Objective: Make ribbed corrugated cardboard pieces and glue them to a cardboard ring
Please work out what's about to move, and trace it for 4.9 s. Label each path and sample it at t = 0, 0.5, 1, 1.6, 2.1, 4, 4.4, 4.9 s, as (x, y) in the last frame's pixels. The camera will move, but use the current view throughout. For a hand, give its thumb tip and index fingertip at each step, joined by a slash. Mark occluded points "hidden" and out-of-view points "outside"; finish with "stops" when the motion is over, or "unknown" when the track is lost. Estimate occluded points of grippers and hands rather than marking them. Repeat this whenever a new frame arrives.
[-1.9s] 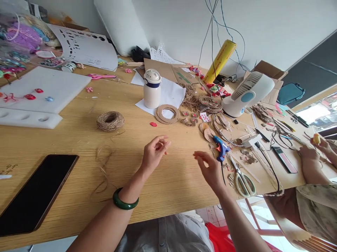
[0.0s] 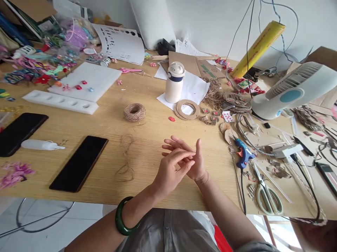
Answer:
left hand: (193, 161)/(196, 155) (197, 159)/(200, 160) (189, 158)/(193, 158) (178, 150)/(182, 152) (159, 142)/(161, 140) (250, 186)/(251, 167) (129, 147)/(122, 148) (172, 157)/(179, 152)
right hand: (199, 138)/(172, 138) (204, 140)/(180, 139) (213, 135)/(187, 130) (212, 139)/(207, 137) (161, 166)/(166, 147) (239, 160)/(227, 153) (212, 149)/(209, 147) (193, 146)/(186, 137)

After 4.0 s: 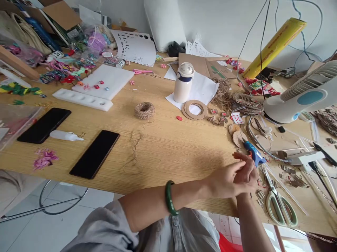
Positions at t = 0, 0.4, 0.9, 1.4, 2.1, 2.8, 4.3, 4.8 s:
large cardboard ring: (194, 110) (194, 110) (194, 110) (194, 110) (196, 109) (190, 132) (181, 150) (181, 150)
left hand: (259, 190)/(261, 170) (138, 142)/(132, 143) (179, 153)/(186, 150) (187, 152)/(197, 149) (185, 141)/(188, 141) (178, 133)/(181, 135) (175, 134)/(178, 134) (173, 133)/(177, 132)
right hand: (248, 163)/(235, 156) (219, 151)/(216, 148) (200, 145)/(194, 136) (196, 140)/(190, 135) (193, 118)/(193, 116) (206, 136)/(199, 138) (196, 132)/(195, 136) (253, 156)/(254, 157)

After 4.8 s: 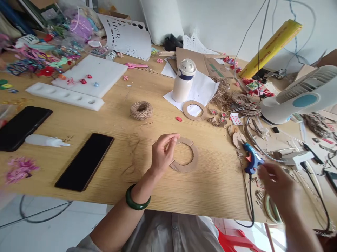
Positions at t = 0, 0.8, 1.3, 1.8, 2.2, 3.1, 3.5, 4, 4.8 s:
loose strand of jute twine: (132, 154) (132, 154) (134, 156) (135, 154) (135, 150) (156, 132) (155, 135) (155, 130) (160, 130)
left hand: (175, 137)/(180, 136) (123, 160)/(126, 158) (133, 183)/(133, 174) (125, 181)/(127, 180) (121, 160)/(123, 160) (124, 128)/(124, 126) (125, 123)/(126, 120) (176, 141)/(180, 132) (194, 155)/(204, 147)
right hand: (255, 158)/(254, 159) (208, 165)/(207, 167) (143, 163)/(138, 164) (141, 157)/(139, 159) (150, 148)/(147, 147) (216, 128)/(211, 132) (231, 132)/(224, 135) (213, 139)/(207, 141) (199, 152)/(194, 154)

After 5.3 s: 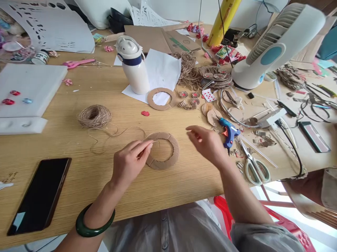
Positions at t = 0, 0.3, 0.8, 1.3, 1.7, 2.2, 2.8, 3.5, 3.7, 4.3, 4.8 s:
blue hot glue gun: (230, 132) (230, 132) (230, 132) (232, 133) (245, 128) (211, 128) (186, 127) (191, 126) (191, 129) (189, 131) (190, 132)
loose strand of jute twine: (113, 137) (113, 134) (106, 142) (103, 141) (105, 140) (107, 141) (109, 136) (110, 132) (111, 131) stops
left hand: (149, 146)/(153, 141) (104, 140)/(108, 131) (132, 149)/(133, 146) (143, 154)/(147, 151) (158, 167)/(163, 165) (153, 156)/(157, 157) (169, 161)/(172, 163) (164, 144)/(167, 145) (171, 142)/(174, 142) (174, 144)/(176, 139) (171, 142)/(174, 139)
right hand: (190, 134)/(187, 131) (258, 160)/(256, 160) (242, 143)/(241, 146) (228, 136)/(235, 139) (243, 139)/(240, 137) (211, 133)/(204, 133) (188, 128)/(183, 131) (185, 134)/(183, 133) (180, 138)/(180, 138) stops

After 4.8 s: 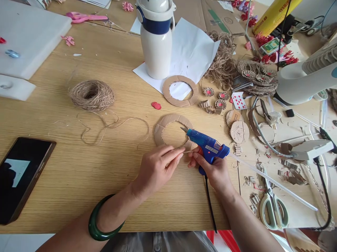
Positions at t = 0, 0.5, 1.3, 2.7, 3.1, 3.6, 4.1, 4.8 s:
blue hot glue gun: (209, 146) (206, 149) (223, 157) (217, 163) (219, 163) (222, 163) (226, 163) (222, 163)
left hand: (182, 155)/(186, 151) (182, 157)/(186, 155) (175, 153)/(180, 151) (171, 153)/(177, 152) (172, 153)/(177, 152) stops
right hand: (193, 152)/(193, 152) (190, 153)/(191, 155) (213, 161)/(210, 167) (204, 169)/(208, 173) (206, 168)/(207, 169) (207, 168)/(212, 170) (210, 167)/(215, 171) (207, 169)/(214, 173)

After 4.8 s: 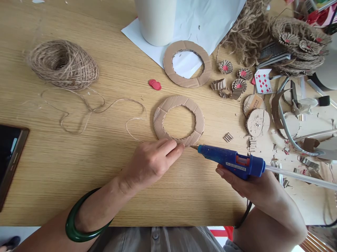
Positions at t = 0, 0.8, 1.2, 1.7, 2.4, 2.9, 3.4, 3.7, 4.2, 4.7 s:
left hand: (176, 148)/(182, 147) (177, 148)/(182, 147) (177, 148)/(183, 146) (175, 148)/(182, 145) (170, 145)/(173, 146) (169, 144)/(170, 148) (170, 145)/(172, 148) (173, 147)/(176, 150) stops
right hand: (216, 167)/(223, 172) (216, 166)/(222, 171) (214, 165)/(217, 167) (213, 164)/(215, 164) (213, 163)/(218, 167) (212, 163)/(217, 168) (215, 162)/(219, 169) (218, 163)/(219, 167) (217, 161)/(220, 168) (214, 161)/(223, 171)

